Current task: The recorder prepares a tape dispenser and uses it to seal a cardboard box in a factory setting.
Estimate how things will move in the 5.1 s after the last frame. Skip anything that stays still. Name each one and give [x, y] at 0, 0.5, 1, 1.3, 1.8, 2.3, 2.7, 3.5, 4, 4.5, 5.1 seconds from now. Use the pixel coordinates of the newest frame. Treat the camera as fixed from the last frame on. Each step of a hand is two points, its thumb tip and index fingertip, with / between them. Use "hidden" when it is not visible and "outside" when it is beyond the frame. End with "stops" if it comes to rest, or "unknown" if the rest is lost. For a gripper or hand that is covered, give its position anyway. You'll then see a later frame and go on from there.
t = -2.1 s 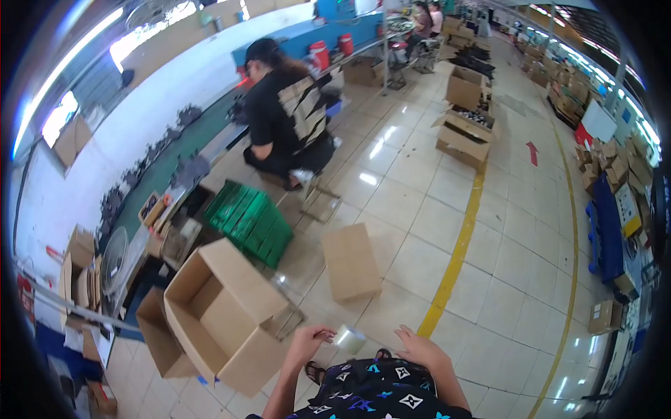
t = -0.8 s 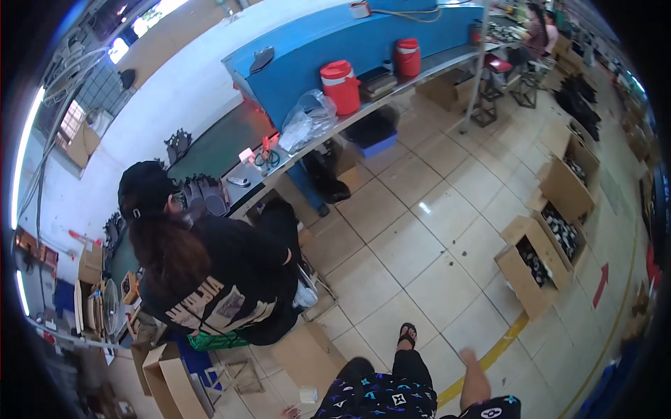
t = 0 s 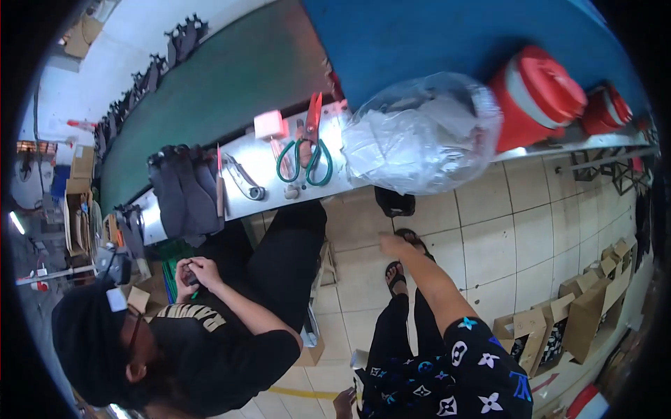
clear packing tape roll: [360, 359] [390, 341] hidden hidden hidden hidden hidden [370, 417] outside outside outside
orange tape dispenser: hidden hidden hidden hidden hidden [373, 239] [392, 249] outside outside outside outside
shallow cardboard box of tools: hidden hidden [348, 185] [355, 207] [362, 219] [362, 219] [362, 219] [362, 219] [362, 219] hidden hidden
left hand: [351, 392]/[351, 387] [302, 330]/[304, 322] [174, 265]/[173, 257] [168, 273]/[167, 264] [186, 267]/[180, 258] [186, 279]/[181, 273] [345, 373]/[346, 367] outside outside outside outside
right hand: [384, 243]/[384, 242] [364, 223]/[359, 217] [362, 194]/[353, 187] [383, 225]/[375, 218] [381, 220]/[382, 219] [381, 240]/[377, 232] [383, 234]/[384, 246] [316, 411]/outside outside outside outside

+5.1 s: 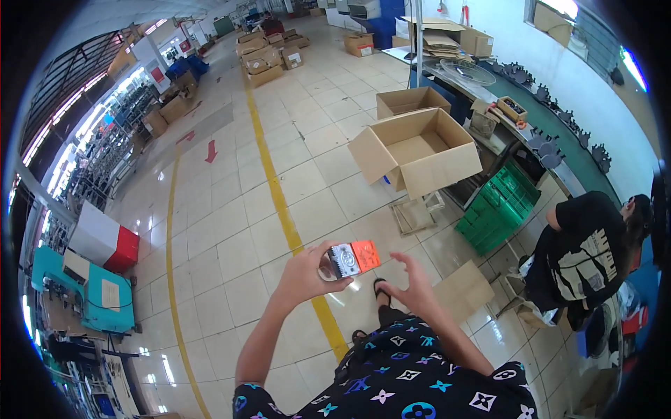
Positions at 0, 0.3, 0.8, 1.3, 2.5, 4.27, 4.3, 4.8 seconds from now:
clear packing tape roll: [329, 266] [346, 245] [305, 118] [289, 114] hidden [300, 145] stops
orange tape dispenser: [353, 258] [350, 219] [345, 136] [343, 124] [328, 150] [329, 171] stops
left hand: [348, 283]/[339, 247] [333, 240]/[333, 201] [298, 113]/[308, 82] [294, 91]/[293, 90] [288, 104]/[296, 109] [286, 133]/[295, 140] [282, 136]/[291, 143] [268, 140]/[277, 145]
right hand: [383, 282]/[396, 254] [363, 248]/[355, 220] [336, 156]/[350, 143] [327, 141]/[348, 133] [308, 172]/[336, 151] [330, 189]/[344, 166] [327, 190]/[341, 167] [342, 198]/[343, 161]

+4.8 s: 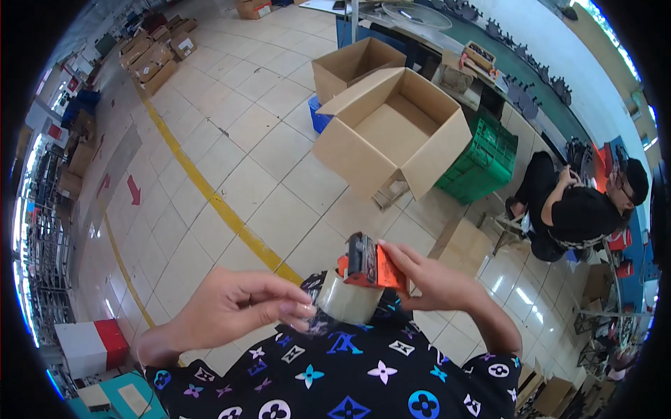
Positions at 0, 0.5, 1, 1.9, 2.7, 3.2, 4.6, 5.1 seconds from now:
clear packing tape roll: [348, 299] [331, 300] [319, 295] [295, 299] [300, 293] [315, 295] [321, 277] [266, 276]
orange tape dispenser: [372, 264] [360, 291] [364, 286] [374, 282] [370, 279] [375, 279] [371, 263] [381, 218]
left hand: [287, 309]/[303, 301] [271, 318]/[287, 310] [247, 291]/[257, 284] [253, 285]/[269, 278] [254, 280]/[267, 271] [252, 285]/[262, 274] [267, 280]/[271, 256] [264, 243]/[280, 231]
right hand: [405, 296]/[382, 241] [390, 313]/[368, 267] [389, 306]/[371, 264] [384, 303]/[375, 262] [388, 302]/[368, 261] [388, 304]/[372, 262] [392, 289]/[379, 246] [394, 268]/[405, 207]

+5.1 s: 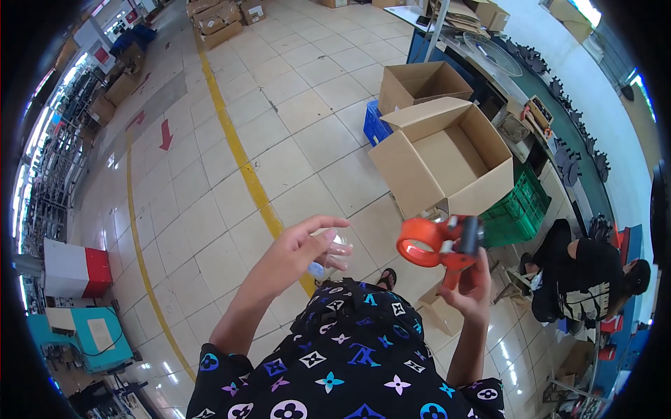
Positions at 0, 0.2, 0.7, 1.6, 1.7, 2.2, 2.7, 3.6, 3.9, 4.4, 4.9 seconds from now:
clear packing tape roll: [321, 266] [347, 239] hidden hidden hidden hidden hidden [323, 229] [337, 277] [327, 243] [325, 293]
orange tape dispenser: [440, 242] [414, 253] [406, 252] [334, 263] [336, 259] [370, 260] [383, 261] [361, 246] [358, 247] [359, 275] [351, 353]
left hand: [333, 233]/[347, 225] [317, 213]/[332, 216] [337, 228]/[359, 213] [296, 173]/[297, 134] [288, 166]/[289, 139] [328, 257]/[323, 228] [349, 257]/[345, 245] [329, 252]/[328, 240] [341, 257]/[343, 247] [345, 271]/[343, 260] [352, 365]/[352, 354]
right hand: [438, 291]/[463, 239] [416, 289]/[433, 240] [433, 249]/[385, 229] [359, 271]/[336, 243] [359, 270]/[339, 243] [391, 267]/[368, 236] [407, 274]/[389, 242] [346, 294]/[389, 234] [341, 292]/[380, 238] [357, 307]/[370, 286] [403, 350]/[398, 343]

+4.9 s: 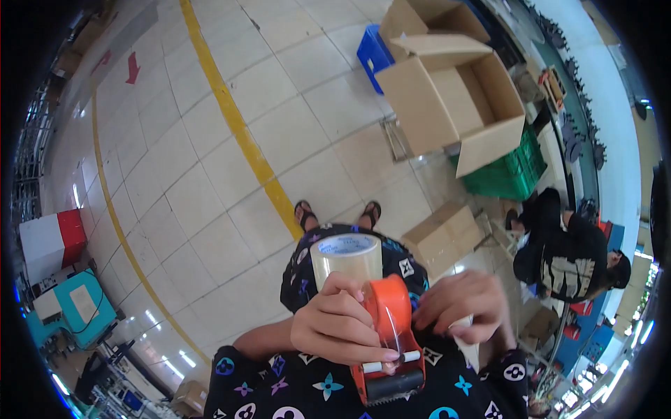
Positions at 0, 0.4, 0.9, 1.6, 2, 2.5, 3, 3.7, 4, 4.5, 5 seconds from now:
clear packing tape roll: [347, 262] [352, 263] [354, 266] [340, 267] [338, 267] [333, 263] [341, 262] [336, 272] [348, 258] [313, 251] [319, 232]
orange tape dispenser: [387, 344] [387, 345] [390, 347] [391, 332] [391, 309] [382, 321] [384, 322] [377, 325] [373, 326] stops
left hand: [386, 355]/[393, 348] [376, 359]/[385, 359] [379, 366]/[388, 360] [390, 338]/[401, 338] [395, 307]/[402, 306] [368, 330]/[384, 323] [376, 327]/[385, 323] [220, 252]/[214, 213] [339, 263]/[348, 230] [297, 296]/[296, 233] [316, 280]/[275, 191]
right hand: [444, 334]/[439, 326] [418, 363]/[419, 345] [421, 366]/[420, 352] [436, 351]/[423, 350] [424, 332]/[422, 321] [405, 345]/[408, 327] [413, 337]/[415, 326] [407, 355]/[401, 344] [407, 361]/[401, 352] stops

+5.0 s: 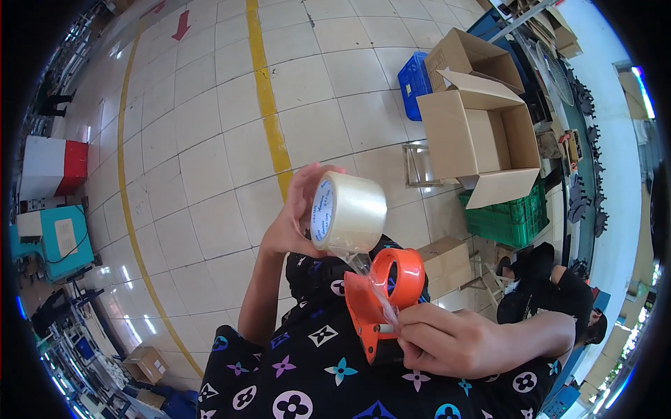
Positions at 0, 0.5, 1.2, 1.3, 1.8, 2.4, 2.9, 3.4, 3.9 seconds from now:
clear packing tape roll: [348, 213] [372, 204] [372, 208] [373, 208] [389, 212] [410, 229] [407, 225] [404, 217] [408, 214]
orange tape dispenser: [384, 305] [372, 250] [372, 254] [375, 253] [388, 256] [395, 269] [391, 264] [391, 258] [394, 255]
left hand: [330, 259]/[319, 163] [365, 236]/[376, 181] [366, 230]/[371, 190] [370, 230]/[368, 186] [391, 231]/[377, 187] [404, 254]/[407, 199] [401, 251]/[405, 196] [401, 244]/[398, 188] [402, 230]/[402, 187]
right hand: [409, 348]/[409, 336] [390, 290]/[394, 279] [430, 237]/[436, 218] [418, 246]/[427, 217] [440, 223]/[446, 219] [480, 188]/[481, 187] [489, 208]/[498, 214] [449, 203]/[436, 193] [429, 238]/[417, 188]

